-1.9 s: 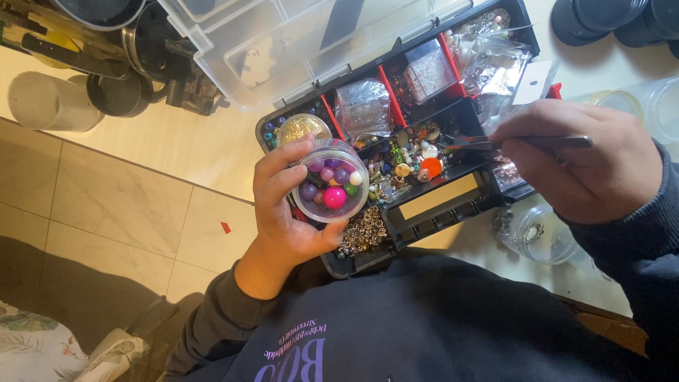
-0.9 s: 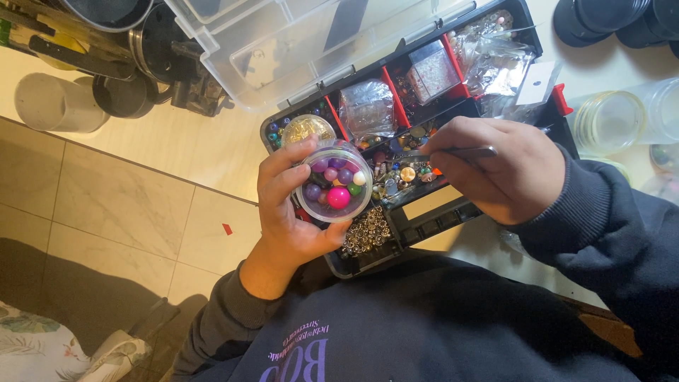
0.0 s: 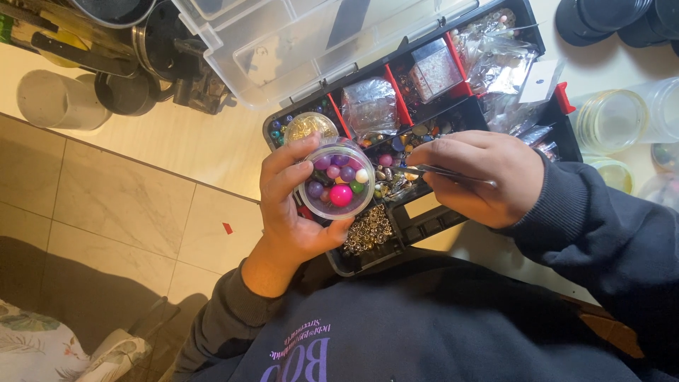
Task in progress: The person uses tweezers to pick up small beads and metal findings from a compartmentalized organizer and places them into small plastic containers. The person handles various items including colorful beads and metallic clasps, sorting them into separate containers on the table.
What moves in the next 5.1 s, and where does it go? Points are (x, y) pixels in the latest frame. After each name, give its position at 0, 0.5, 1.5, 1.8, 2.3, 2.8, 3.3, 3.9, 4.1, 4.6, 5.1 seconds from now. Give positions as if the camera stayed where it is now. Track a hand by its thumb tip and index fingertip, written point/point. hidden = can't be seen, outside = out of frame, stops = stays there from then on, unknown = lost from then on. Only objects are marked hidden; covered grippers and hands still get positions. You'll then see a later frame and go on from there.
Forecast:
metal tweezers: (446, 174) (497, 209) (414, 203) (410, 206) (481, 177) (429, 166) (498, 153) (478, 174) (483, 180) (486, 165) (467, 154)
pink round bead: (385, 160) (378, 177) (357, 183) (350, 185) (359, 167) stops
right hand: (434, 173)/(412, 161) (480, 221)/(458, 190) (471, 245)/(437, 219) (468, 245)/(431, 218) (488, 195)/(488, 179) (413, 171)/(401, 158) (493, 159)/(479, 147) (456, 185)/(437, 166) (465, 192)/(439, 174) (472, 175)/(454, 154) (441, 165)/(431, 155)

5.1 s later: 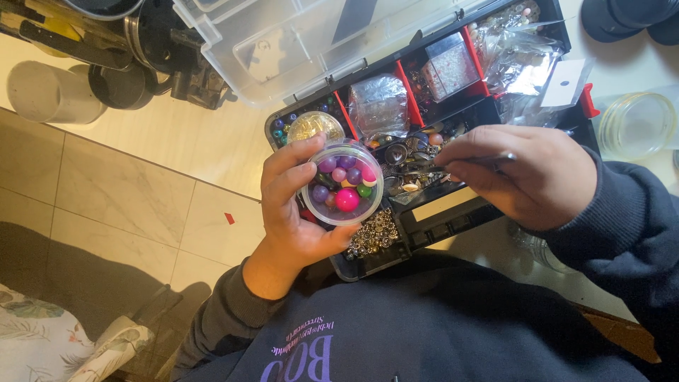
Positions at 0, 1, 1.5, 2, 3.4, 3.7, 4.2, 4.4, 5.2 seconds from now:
metal tweezers: (483, 160) (433, 174) (420, 185) (425, 182) (597, 206) (542, 180) (498, 165) (501, 167) (525, 142)
clear jar of purple and pink beads: (343, 184) (338, 188) (338, 188) (335, 191) (401, 217) (392, 222) stops
textured metal dome button: hidden hidden hidden hidden (593, 201) (530, 182) (480, 168) (490, 163) (517, 97)
left hand: (355, 223)/(312, 169) (357, 225)/(313, 171) (355, 222)/(311, 171) (355, 222)/(311, 171) (365, 215)/(322, 174) (370, 222)/(329, 168) (401, 224)/(451, 201) (428, 224)/(487, 181) (428, 126)/(457, 85)
right hand: (454, 170)/(444, 159) (486, 183)/(443, 153) (467, 197)/(448, 178) (478, 189)/(450, 165) (623, 227)/(599, 203) (573, 200)/(555, 175) (530, 183)/(513, 164) (535, 185)/(515, 165) (575, 166)/(570, 146)

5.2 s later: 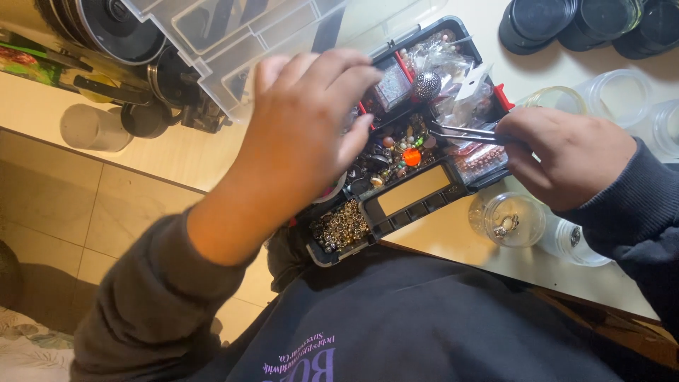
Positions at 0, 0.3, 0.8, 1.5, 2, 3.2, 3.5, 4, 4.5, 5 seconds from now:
metal tweezers: (470, 134) (476, 150) (487, 146) (467, 131) (426, 136) (439, 65) (444, 57) (495, 54) (429, 24) (552, 135)
textured metal dome button: (426, 85) (428, 84) (428, 93) (410, 76) (434, 49) (404, 43) (390, 45) (441, 32) (437, 43) (563, 166)
left hand: (367, 115)/(380, 80) (417, 109)/(416, 74) (422, 115)/(414, 89) (401, 85)/(384, 91) (422, 56)/(419, 66) (395, 54)/(393, 58) (379, 51)/(376, 62) (428, 37)/(421, 45) (424, 51)/(434, 53) (532, 164)/(531, 144)
right hand: (513, 148)/(507, 133) (518, 166)/(510, 153) (529, 164)/(519, 146) (501, 144)/(496, 135) (441, 140)/(458, 123) (451, 73)/(452, 41) (475, 71)/(474, 56) (515, 63)/(527, 46) (433, 69)/(456, 41) (567, 181)/(574, 166)

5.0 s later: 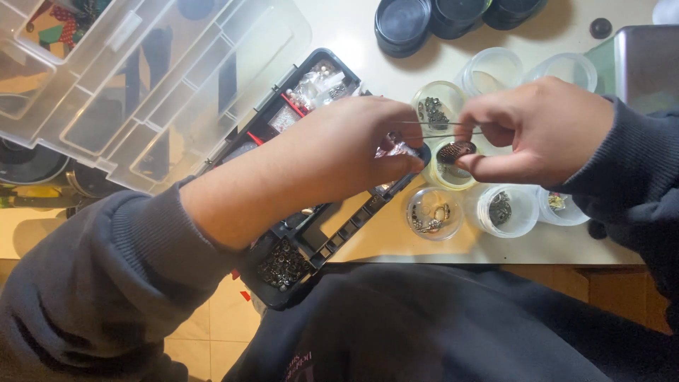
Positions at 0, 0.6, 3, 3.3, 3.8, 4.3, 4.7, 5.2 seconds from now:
metal tweezers: (440, 128) (529, 117) hidden hidden hidden hidden outside (585, 237)
clear jar of purple and pink beads: (234, 226) (238, 227) (514, 143) stops
left hand: (415, 167)/(412, 148) (263, 265)/(242, 183) (250, 293)/(259, 282) (262, 289)/(274, 279) (299, 291)/(309, 279) (440, 277)/(443, 263) (481, 261)/(483, 252) (464, 279)/(468, 270)
right hand: (466, 166)/(469, 150) (511, 151)/(509, 143) unknown

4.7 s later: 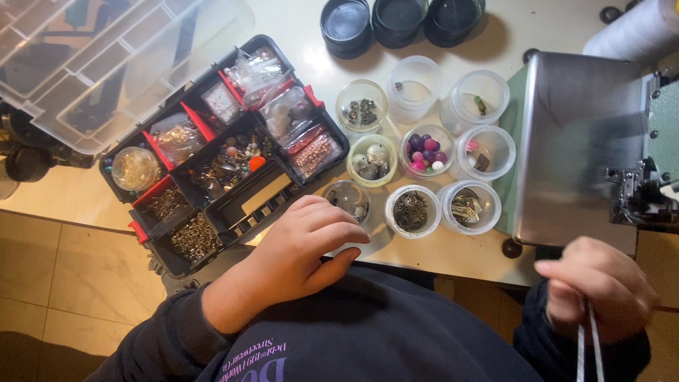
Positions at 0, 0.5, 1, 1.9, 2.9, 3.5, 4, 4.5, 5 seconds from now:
metal tweezers: (587, 340) (490, 254) (480, 305) (269, 166) (241, 169) (264, 159) (344, 135) (427, 124) (449, 125)
clear jar of gold metal findings: (470, 207) (481, 209) (446, 237) (115, 222) (142, 221) (152, 216) (185, 226) (224, 215) (223, 208)
smooth round metal button: hidden hidden hidden hidden hidden hidden hidden (457, 126) (457, 164)
left hand: (356, 249)/(365, 243) (338, 265)/(348, 258) (267, 283)/(268, 234) (151, 241)/(104, 192) (192, 239)/(118, 192) (191, 240)/(134, 185) (217, 258)/(174, 187) (252, 251)/(213, 177) (250, 241)/(212, 171)
right hand: (557, 290)/(542, 269) (490, 239)/(492, 232) (469, 281)/(478, 267) (297, 166)/(282, 151) (268, 176)/(259, 165) (288, 155)/(287, 150) (352, 134)/(352, 131) (428, 140)/(415, 131) (461, 151)/(452, 143)

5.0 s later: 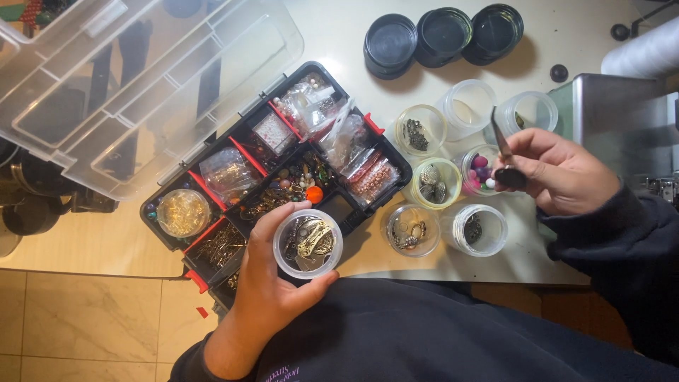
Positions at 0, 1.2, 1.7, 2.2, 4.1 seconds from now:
metal tweezers: (501, 140) (495, 214) (491, 206) (485, 211) (543, 130)
clear jar of gold metal findings: (308, 244) (314, 247) (315, 248) (316, 250) (366, 219)
left hand: (333, 274)/(293, 207) (340, 280)/(302, 209) (341, 282)/(303, 210) (342, 282)/(303, 210) (389, 265)/(356, 174)
right hand: (514, 165)/(505, 157) (548, 207)/(515, 193) (552, 203)/(521, 191) (527, 210)/(511, 203) (554, 135)/(548, 128)

